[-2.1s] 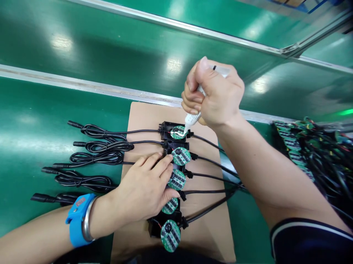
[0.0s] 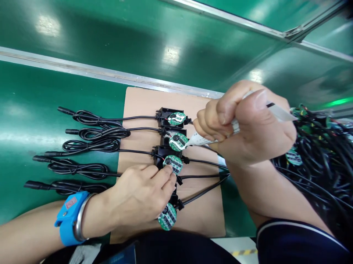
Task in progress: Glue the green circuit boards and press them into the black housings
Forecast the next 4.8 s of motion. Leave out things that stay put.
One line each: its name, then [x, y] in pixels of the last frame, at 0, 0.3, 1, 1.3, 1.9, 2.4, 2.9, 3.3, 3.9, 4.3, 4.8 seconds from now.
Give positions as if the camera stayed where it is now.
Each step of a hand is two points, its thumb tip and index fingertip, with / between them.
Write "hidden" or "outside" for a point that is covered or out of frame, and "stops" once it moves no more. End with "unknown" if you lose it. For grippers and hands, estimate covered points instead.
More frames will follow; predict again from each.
white glue tube: [236, 125] [232, 124] [266, 149] [204, 165] [226, 174] [217, 161] [269, 215] [189, 228] [217, 238] [215, 221] [231, 229]
left hand: [168, 189]/[176, 175] [168, 191]/[175, 176] [168, 198]/[177, 186] [167, 199]/[177, 187] [167, 197]/[175, 186] [168, 196]/[175, 186] [160, 238]/[173, 221] [157, 229]/[169, 212] [155, 228]/[168, 210] [161, 243]/[171, 229] outside/[170, 248]
right hand: [257, 92]/[231, 125] [250, 91]/[226, 124] unknown

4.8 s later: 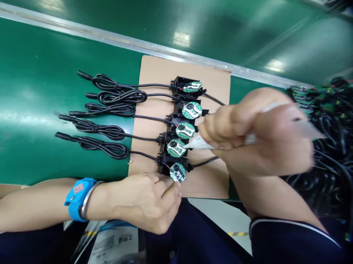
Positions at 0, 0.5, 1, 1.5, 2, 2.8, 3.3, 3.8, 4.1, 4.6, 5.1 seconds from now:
white glue tube: [249, 136] [231, 175] [245, 188] [250, 181] [240, 186] [343, 152] [254, 73] [259, 85] stops
green circuit board with black housing and cables: [178, 172] [177, 174] [179, 173] [179, 173] [178, 172] [198, 185] [198, 185] [184, 177] [190, 176] [185, 173] [178, 164]
left hand: [174, 205]/[178, 194] [173, 203]/[173, 196] [171, 203]/[175, 193] [170, 202]/[174, 194] [169, 199]/[172, 192] [315, 144]/[254, 115] [156, 150]/[158, 141] [149, 162]/[151, 156] [154, 169]/[154, 166] [164, 173]/[159, 172] [158, 162]/[158, 159]

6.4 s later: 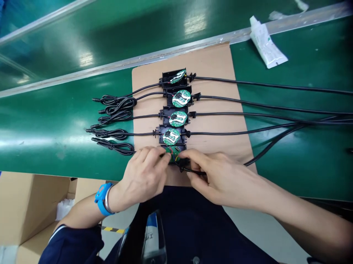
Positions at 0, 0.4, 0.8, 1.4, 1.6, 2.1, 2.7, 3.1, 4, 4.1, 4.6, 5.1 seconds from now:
left hand: [163, 166]/[171, 155] [167, 163]/[173, 163] [169, 166]/[183, 156] [169, 168]/[182, 156] [159, 153]/[173, 147] [146, 137]/[149, 136] [150, 137]/[151, 139] [150, 134]/[150, 136] [157, 135]/[154, 144] [157, 134]/[153, 147] [154, 137]/[149, 145] [156, 148]/[166, 135]
right hand: [191, 171]/[179, 157] [192, 163]/[195, 169] [195, 157]/[196, 164] [194, 154]/[191, 159] [199, 137]/[194, 134] [214, 145]/[204, 145] [200, 138]/[205, 145] [186, 142]/[181, 137] [180, 148]/[173, 140] [179, 147]/[174, 141] [180, 148]/[176, 144] [181, 150]/[171, 139]

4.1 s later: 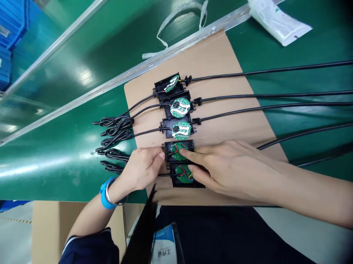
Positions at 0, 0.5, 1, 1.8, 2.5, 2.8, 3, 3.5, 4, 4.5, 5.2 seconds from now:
green circuit board with black housing and cables: [179, 151] [180, 152] [181, 153] [185, 153] [186, 152] [186, 150] [188, 149] [182, 150] [182, 161] stops
left hand: [163, 152]/[161, 166] [161, 154]/[157, 162] [165, 165]/[173, 149] [184, 164]/[188, 162] [181, 163]/[188, 162] [183, 164]/[196, 154] [186, 162]/[191, 157] [181, 168]/[192, 153] [155, 133]/[156, 131] [153, 139]/[153, 143] [158, 141]/[163, 139]
right hand: [191, 163]/[184, 155] [192, 163]/[187, 158] [194, 165]/[180, 152] [205, 164]/[210, 163] [209, 152]/[211, 160] [210, 153]/[217, 162] [206, 152]/[207, 157] [206, 150]/[202, 155] [206, 124]/[201, 121] [211, 140]/[194, 138] [190, 139]/[182, 135]

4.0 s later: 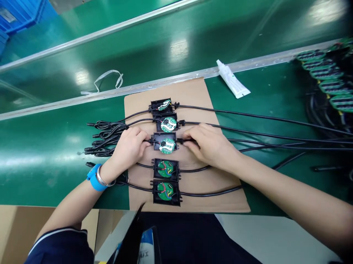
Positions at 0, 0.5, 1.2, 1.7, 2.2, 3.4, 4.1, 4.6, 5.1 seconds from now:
green circuit board with black housing and cables: [167, 144] [166, 143] [165, 141] [165, 145] [167, 146] [167, 143] [167, 145] [166, 152] [166, 152]
left hand: [146, 142]/[147, 140] [144, 146]/[143, 150] [148, 149]/[152, 148] [145, 147]/[147, 150] [152, 155]/[161, 142] [159, 153]/[174, 147] [160, 155]/[175, 145] [148, 131]/[157, 123] [151, 124]/[149, 129]
right hand: [187, 141]/[184, 137] [189, 152]/[178, 150] [175, 151]/[168, 147] [174, 154]/[168, 151] [175, 156]/[169, 153] [185, 146]/[187, 153] [183, 144]/[180, 146] [185, 129]/[183, 125] [186, 121]/[187, 124]

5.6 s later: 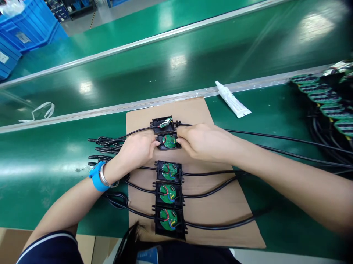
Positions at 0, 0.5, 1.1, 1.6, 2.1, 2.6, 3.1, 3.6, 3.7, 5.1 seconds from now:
green circuit board with black housing and cables: [169, 141] [167, 147] [169, 154] [171, 152] stops
left hand: [156, 142]/[154, 143] [153, 151]/[153, 154] [152, 155]/[153, 156] [158, 161]/[163, 157] [165, 161]/[169, 155] [163, 163]/[170, 163] [162, 163]/[172, 160] [164, 165]/[177, 157] [163, 164]/[178, 157] [169, 166]/[180, 154]
right hand: [180, 139]/[180, 141] [177, 154]/[176, 157] [176, 162]/[179, 165] [178, 162]/[172, 159] [175, 161]/[174, 162] [189, 159]/[189, 162] [189, 154]/[192, 159] [189, 156]/[188, 161] [188, 155]/[188, 160] [187, 153]/[185, 157]

